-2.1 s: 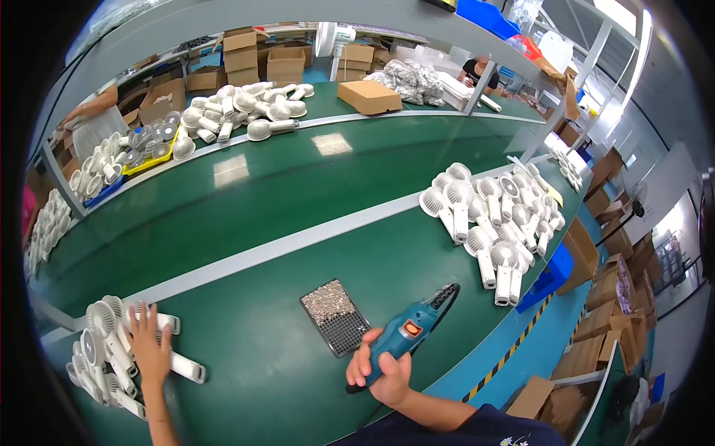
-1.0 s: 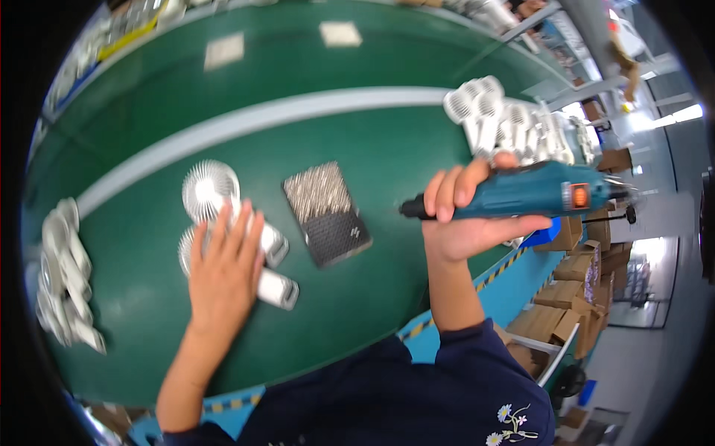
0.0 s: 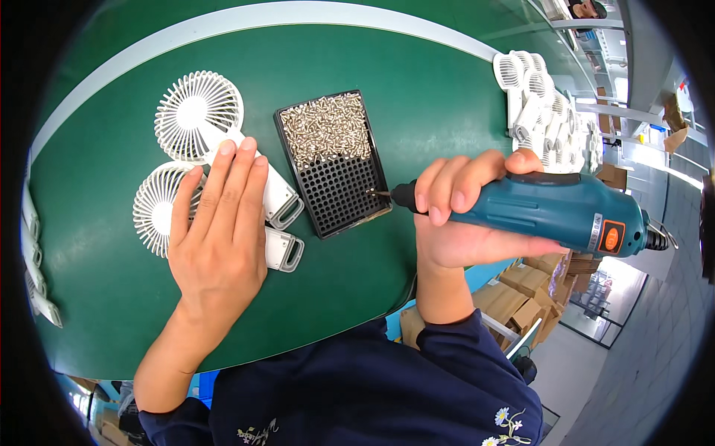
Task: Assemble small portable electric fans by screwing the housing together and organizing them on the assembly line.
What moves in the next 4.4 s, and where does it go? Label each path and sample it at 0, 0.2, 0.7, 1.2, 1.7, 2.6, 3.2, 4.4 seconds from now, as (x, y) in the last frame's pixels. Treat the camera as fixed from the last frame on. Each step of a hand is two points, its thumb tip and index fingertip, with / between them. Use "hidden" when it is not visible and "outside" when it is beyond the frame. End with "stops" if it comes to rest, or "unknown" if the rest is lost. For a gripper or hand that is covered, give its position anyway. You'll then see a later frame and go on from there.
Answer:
teal electric screwdriver: (536, 209) (536, 214) (554, 240) (501, 262) (506, 267) (537, 202) (538, 186) (545, 216)
white handheld fan: (223, 140) (224, 141) (237, 154) stops
white handheld fan: (209, 223) (210, 224) (222, 236) stops
left hand: (244, 200)/(252, 161) (245, 199)/(253, 160) (262, 219)/(271, 182) (269, 223)/(275, 183) unknown
right hand: (565, 269)/(522, 158) (563, 271)/(517, 162) (595, 289)/(581, 180) (550, 326)/(480, 199) (543, 332)/(465, 214) (567, 258)/(533, 146) (571, 237)/(534, 137) (566, 283)/(538, 152)

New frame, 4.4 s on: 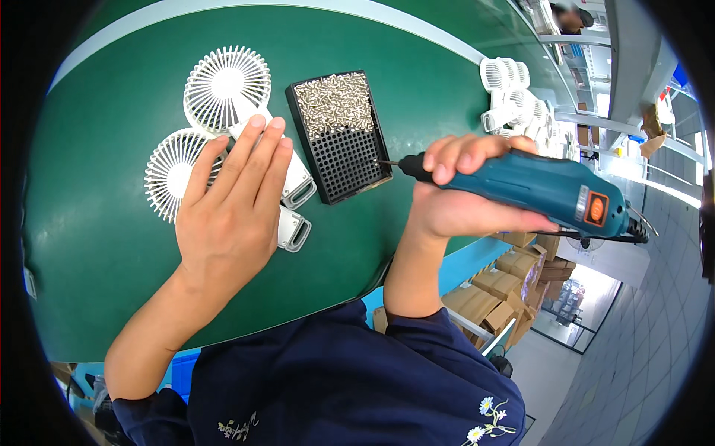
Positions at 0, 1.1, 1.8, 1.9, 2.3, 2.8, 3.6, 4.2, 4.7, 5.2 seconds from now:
teal electric screwdriver: (525, 187) (471, 280) (470, 282) (466, 286) (462, 280) (511, 240) (519, 170) (492, 173) (491, 196) (490, 202)
right hand: (547, 252)/(518, 130) (498, 343)/(456, 215) (503, 344)/(454, 212) (491, 338)/(449, 208) (454, 320)/(435, 204) (560, 299)/(552, 175) (556, 221)/(539, 116) (544, 205)/(509, 116) (556, 234)/(515, 144) (547, 242)/(519, 138)

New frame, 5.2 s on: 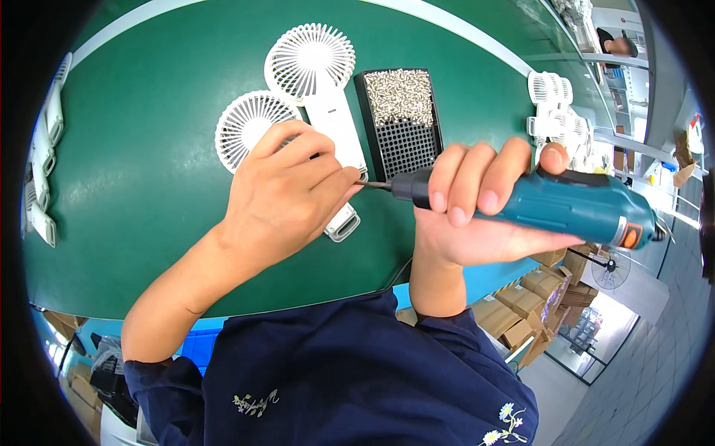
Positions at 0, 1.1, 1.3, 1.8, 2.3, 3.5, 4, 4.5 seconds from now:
teal electric screwdriver: (536, 203) (521, 276) (515, 287) (548, 236) (557, 203) (547, 225) (544, 235) (538, 252)
left hand: (342, 189)/(350, 173) (332, 193)/(361, 169) (331, 192)/(360, 168) (335, 191)/(360, 170) (343, 204)/(357, 170) (362, 208)/(363, 189) (356, 213)/(345, 203) (356, 221)/(348, 198)
right hand: (582, 249)/(567, 144) (543, 317)/(500, 226) (486, 293)/(487, 244) (580, 287)/(569, 193) (574, 265)/(573, 158) (587, 266)/(578, 168) (588, 274)/(567, 185) (580, 295)/(567, 200)

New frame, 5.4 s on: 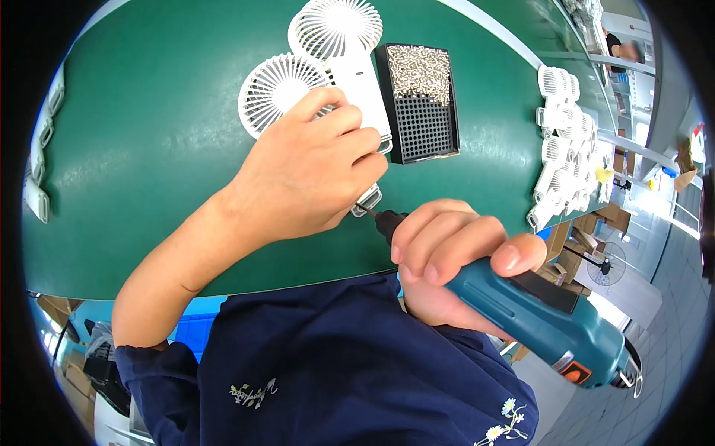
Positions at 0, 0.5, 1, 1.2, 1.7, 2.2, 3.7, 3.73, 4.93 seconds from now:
teal electric screwdriver: (514, 303) (552, 277) (412, 82) (135, 41) (92, 93) (110, 91) (92, 101) (93, 99) (214, 10)
white handheld fan: (347, 58) (347, 58) (347, 58) (347, 58) (340, 53) (348, 40) (529, 159) (530, 160) hidden
white handheld fan: (309, 123) (311, 123) (310, 129) (310, 129) (280, 123) (299, 84) (503, 159) (504, 158) (540, 168)
left hand: (350, 179)/(368, 163) (353, 179)/(372, 164) (370, 226)/(390, 81) (174, 108)/(240, 56) (110, 87)/(125, 97) (125, 78)/(140, 87) (103, 89)/(110, 94) (104, 88)/(111, 93) (210, 64)/(200, 19)
right hand: (508, 306)/(506, 261) (586, 324)/(580, 236) (454, 156)/(396, 72) (443, 383)/(331, 235) (277, 154)/(314, 100) (294, 113)/(334, 89) (491, 165)/(509, 167) (493, 164)/(511, 168) (341, 331)/(328, 295)

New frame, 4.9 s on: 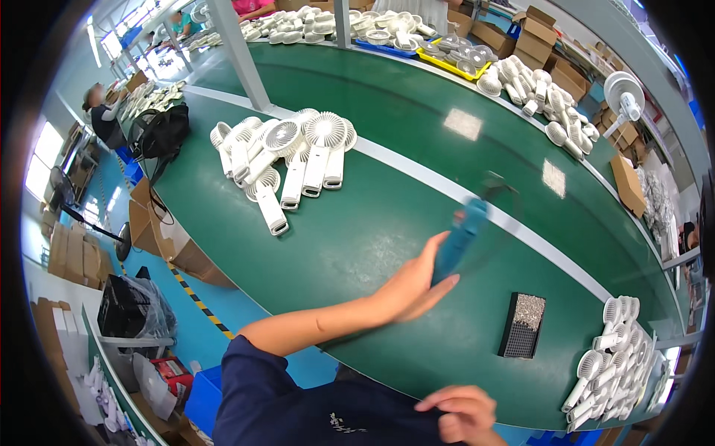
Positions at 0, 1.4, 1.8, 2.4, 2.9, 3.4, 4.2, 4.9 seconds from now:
teal electric screwdriver: (458, 243) (558, 376) (614, 364) (555, 317) (558, 323) stops
black tray of screws: (523, 326) (523, 326) (523, 326) (523, 326) (516, 326) (509, 316) (506, 331) (509, 324)
white handheld fan: (337, 151) (419, 235) (468, 307) (444, 262) (457, 262) stops
white handheld fan: (320, 148) (392, 232) (435, 295) (417, 280) (422, 284) stops
left hand: (450, 272)/(447, 239) (399, 276)/(393, 243) (428, 351)/(444, 311) (431, 313)/(449, 277) (526, 321)/(537, 300) (513, 353)/(528, 321) (494, 308)/(507, 293) (492, 346)/(509, 318)
right hand: (447, 409)/(451, 390) (542, 387)/(575, 349) (625, 363)/(628, 342) (547, 331)/(562, 320) (496, 331)/(532, 321) (522, 350)/(538, 325) (498, 351)/(501, 337) (500, 341)/(509, 326)

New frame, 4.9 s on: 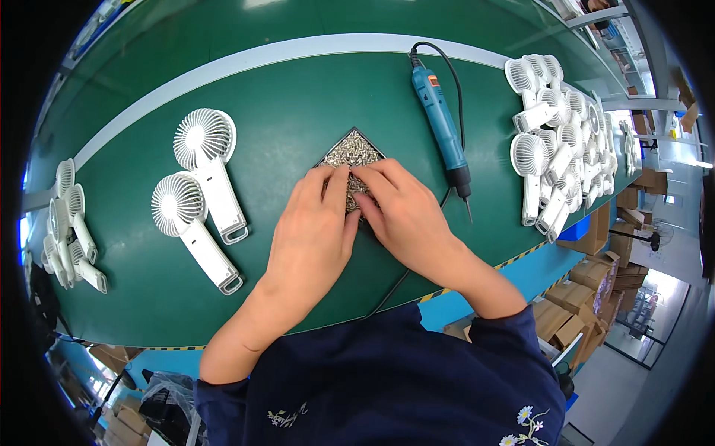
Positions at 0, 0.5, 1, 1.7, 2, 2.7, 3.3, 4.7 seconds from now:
black tray of screws: (353, 173) (369, 186) (357, 181) (361, 173) (368, 190) (362, 185) (345, 198) (344, 232)
left hand: (354, 214)/(345, 167) (346, 204)/(352, 158) (365, 230)/(378, 210) (371, 221)/(384, 200) (335, 207)/(352, 185) (354, 234)/(374, 205) (317, 201)/(313, 155) (357, 286)/(306, 204)
right hand: (362, 199)/(360, 173) (398, 132)/(384, 121) (390, 139)/(373, 137) (388, 141)/(373, 146) (391, 140)/(376, 145) (386, 143)/(369, 142) (357, 232)/(348, 195) (348, 249)/(337, 204)

